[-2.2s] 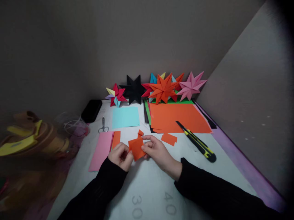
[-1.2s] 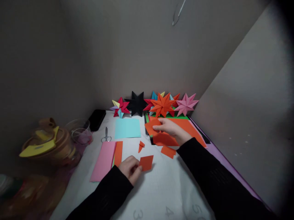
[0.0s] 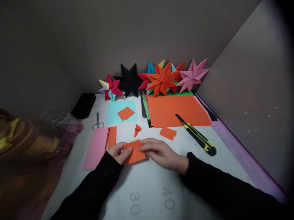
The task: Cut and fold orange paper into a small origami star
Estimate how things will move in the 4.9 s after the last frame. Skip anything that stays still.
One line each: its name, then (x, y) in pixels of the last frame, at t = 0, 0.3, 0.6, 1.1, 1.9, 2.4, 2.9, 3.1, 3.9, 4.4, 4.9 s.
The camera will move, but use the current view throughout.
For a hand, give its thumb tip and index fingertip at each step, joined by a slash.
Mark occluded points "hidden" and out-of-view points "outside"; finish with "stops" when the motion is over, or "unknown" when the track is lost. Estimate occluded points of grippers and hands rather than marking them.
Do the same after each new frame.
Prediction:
left hand: (134, 146)/(132, 152) (137, 150)/(136, 151) (140, 160)/(136, 153) (139, 156)/(136, 156) (139, 154)/(132, 161) (139, 155)/(132, 161) (139, 156)/(136, 156) (139, 155)/(135, 158) (137, 153)/(135, 153) (134, 150)/(128, 154) (135, 150)/(134, 149)
right hand: (148, 151)/(139, 151) (145, 153)/(143, 151) (144, 151)/(145, 151) (145, 148)/(147, 149) (145, 148)/(150, 148) (145, 148)/(151, 146) (145, 148)/(151, 147) (144, 149)/(150, 148) (145, 146)/(145, 145) stops

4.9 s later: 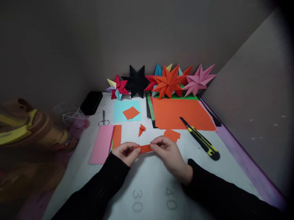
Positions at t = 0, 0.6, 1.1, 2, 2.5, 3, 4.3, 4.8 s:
small orange paper square with creases: (145, 149) (145, 149) (145, 149) (143, 149) (139, 151) (140, 150) (147, 150) (143, 151)
left hand: (140, 148)/(139, 147) (140, 149)/(139, 145) (140, 148)/(139, 147) (137, 148)/(135, 153) (133, 150)/(132, 153) (133, 150)/(132, 153) (138, 151)/(138, 154) (144, 154)/(142, 156)
right hand: (151, 145)/(152, 145) (151, 145)/(152, 145) (151, 145)/(152, 144) (150, 146)/(148, 142) (148, 153)/(142, 151) (141, 170)/(137, 154) (147, 150)/(145, 147) (147, 150)/(147, 154)

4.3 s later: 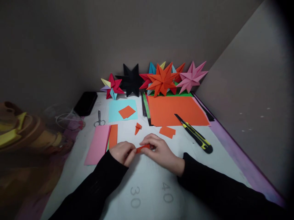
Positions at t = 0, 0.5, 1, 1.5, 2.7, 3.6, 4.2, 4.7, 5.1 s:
small orange paper square with creases: (142, 148) (139, 149) (140, 146) (139, 144) (151, 142) (143, 143) (148, 146) (147, 149) (144, 147)
left hand: (134, 149)/(134, 153) (140, 152)/(139, 154) (137, 149)/(138, 151) (136, 146)/(137, 147) (146, 147)/(144, 153) (144, 146)/(141, 149) (146, 145)/(140, 150) (146, 149)/(141, 143) (144, 148)/(138, 142)
right hand: (143, 148)/(140, 145) (142, 148)/(143, 151) (142, 148)/(145, 153) (143, 147)/(144, 144) (152, 144)/(153, 148) (155, 139)/(155, 138) (155, 143)/(152, 145) (156, 144)/(150, 141) (154, 151)/(147, 153)

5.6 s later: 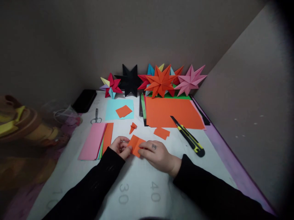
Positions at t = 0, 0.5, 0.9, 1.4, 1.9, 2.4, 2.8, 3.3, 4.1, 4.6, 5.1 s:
left hand: (134, 146)/(129, 142) (138, 148)/(132, 143) (131, 146)/(135, 146) (134, 153)/(140, 154) (133, 152)/(140, 151) (137, 151)/(142, 150) (137, 151)/(139, 151) (135, 153)/(141, 151) (127, 151)/(137, 146) (136, 154)/(135, 153) (134, 152)/(134, 150)
right hand: (144, 152)/(138, 153) (144, 151)/(140, 152) (144, 148)/(140, 152) (145, 144)/(144, 148) (144, 142)/(144, 146) (144, 142)/(144, 145) (144, 143)/(143, 145) (148, 151)/(144, 150) (147, 151)/(141, 151) (143, 153)/(137, 152) (145, 157)/(138, 155)

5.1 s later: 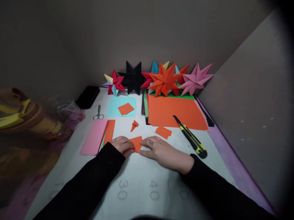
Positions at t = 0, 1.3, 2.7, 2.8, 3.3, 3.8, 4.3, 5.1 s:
left hand: (134, 150)/(134, 148) (137, 145)/(133, 146) (135, 144)/(132, 146) (136, 144)/(132, 146) (135, 144)/(131, 145) (134, 146)/(130, 138) (129, 143)/(130, 135) (134, 146)/(129, 144)
right hand: (145, 155)/(139, 153) (149, 154)/(138, 150) (149, 156)/(137, 152) (149, 156)/(137, 152) (148, 162)/(136, 159) (147, 163)/(134, 160) (146, 161)/(135, 159) (145, 173)/(141, 171)

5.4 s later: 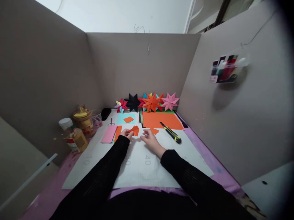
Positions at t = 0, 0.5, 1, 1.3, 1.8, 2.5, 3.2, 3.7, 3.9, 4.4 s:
small orange paper square with creases: (135, 131) (136, 137) (137, 138) (136, 137) (135, 136) (135, 135) (139, 140) (137, 137) (137, 137) (142, 132)
left hand: (134, 132)/(131, 133) (140, 138)/(136, 135) (139, 137)/(136, 136) (136, 133)/(136, 132) (141, 139)/(137, 136) (138, 138)/(133, 134) (138, 138)/(137, 140) stops
right hand: (142, 137)/(143, 132) (141, 139)/(142, 140) (142, 138)/(141, 137) (144, 138)/(141, 138) (141, 138)/(141, 139) (144, 135)/(143, 136) (143, 139)/(141, 142) (142, 137)/(141, 139) (142, 137)/(143, 139) (146, 133)/(145, 135)

